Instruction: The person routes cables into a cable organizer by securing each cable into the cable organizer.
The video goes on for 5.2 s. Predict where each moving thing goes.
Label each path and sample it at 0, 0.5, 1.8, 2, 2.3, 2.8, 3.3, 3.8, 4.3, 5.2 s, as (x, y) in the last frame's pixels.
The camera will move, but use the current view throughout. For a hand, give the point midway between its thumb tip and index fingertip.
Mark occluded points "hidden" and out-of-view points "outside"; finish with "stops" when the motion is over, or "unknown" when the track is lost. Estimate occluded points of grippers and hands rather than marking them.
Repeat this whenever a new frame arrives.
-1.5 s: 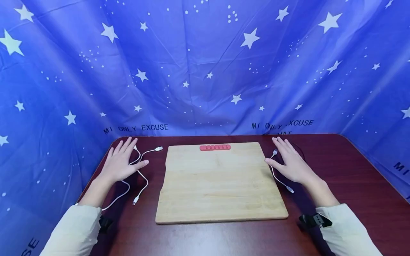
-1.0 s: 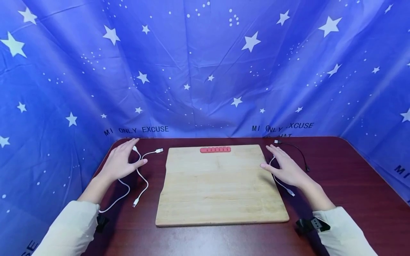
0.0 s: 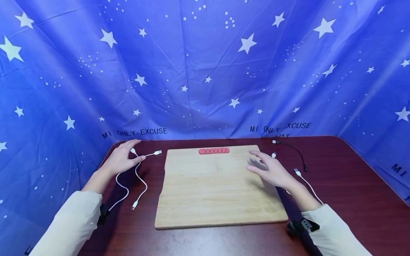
left hand: (143, 149) (145, 150) (153, 147) (155, 147) (155, 147) (156, 150) (156, 152) stops
right hand: (252, 160) (239, 163) (208, 170) (205, 171) (198, 171) (189, 171) (179, 171) (174, 173) (170, 173) (164, 171)

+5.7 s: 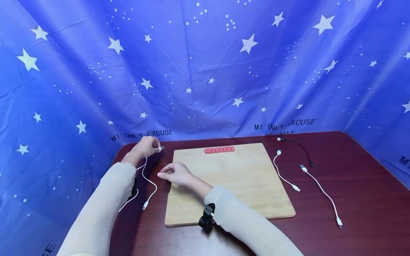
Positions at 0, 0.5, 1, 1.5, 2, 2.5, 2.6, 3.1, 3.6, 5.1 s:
short white USB cable: (146, 178) (151, 176) (151, 176) (150, 173) (156, 176) (171, 171) (173, 170) (181, 169) (190, 169) (199, 173)
left hand: (161, 150) (167, 145) (170, 142) (170, 137) (170, 140) (170, 134) (170, 133) (172, 137) (180, 139) (197, 136)
right hand: (161, 175) (158, 179) (155, 183) (154, 183) (159, 188) (172, 185) (175, 183) (185, 181) (194, 182) (203, 187)

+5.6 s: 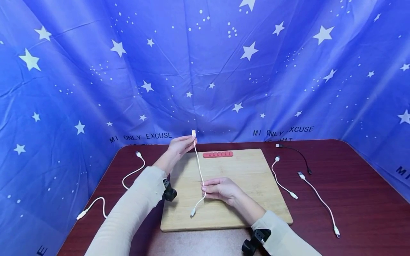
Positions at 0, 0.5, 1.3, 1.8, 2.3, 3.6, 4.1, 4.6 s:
short white USB cable: (201, 175) (207, 175) (215, 177) (216, 176) (216, 177) (217, 177) (216, 180) (214, 181)
left hand: (196, 138) (201, 137) (211, 138) (211, 139) (212, 140) (210, 143) (212, 145) (213, 149)
right hand: (204, 189) (211, 188) (221, 189) (222, 189) (221, 189) (223, 188) (220, 191) (219, 192)

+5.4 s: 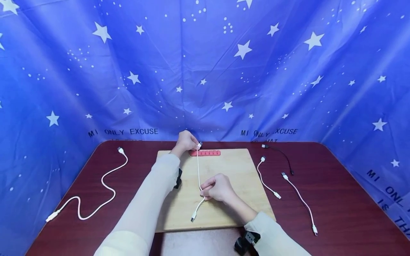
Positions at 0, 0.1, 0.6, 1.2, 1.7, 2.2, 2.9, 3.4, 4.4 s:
left hand: (202, 147) (202, 147) (201, 146) (202, 148) (200, 148) (201, 148) (191, 142) (172, 144) (139, 150)
right hand: (203, 193) (203, 193) (203, 192) (206, 196) (203, 197) (204, 196) (207, 187) (205, 183) (194, 182)

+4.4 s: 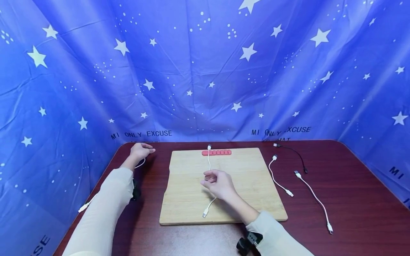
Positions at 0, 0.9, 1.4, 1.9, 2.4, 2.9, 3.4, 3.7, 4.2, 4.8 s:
long white USB cable: (85, 206) (133, 169) (135, 168) (135, 168) (132, 194) (133, 195) (135, 194) (139, 192) (146, 192) (156, 191)
left hand: (155, 150) (141, 155) (139, 153) (140, 154) (140, 150) (147, 148) (153, 147) (159, 146) (164, 143) (170, 140)
right hand: (205, 179) (197, 180) (190, 179) (181, 179) (175, 178) (167, 175) (164, 176) (160, 177) (152, 181) (151, 182)

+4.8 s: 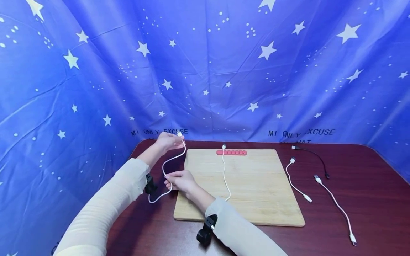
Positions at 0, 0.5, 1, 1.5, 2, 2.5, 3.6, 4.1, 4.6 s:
long white USB cable: (171, 187) (181, 192) (195, 196) (211, 198) (229, 202) (235, 205) (241, 201) stops
left hand: (185, 138) (192, 136) (191, 136) (197, 139) (208, 142) (223, 141) (231, 145) stops
right hand: (167, 178) (176, 185) (192, 190) (209, 194) (226, 199) (232, 201) (239, 195) stops

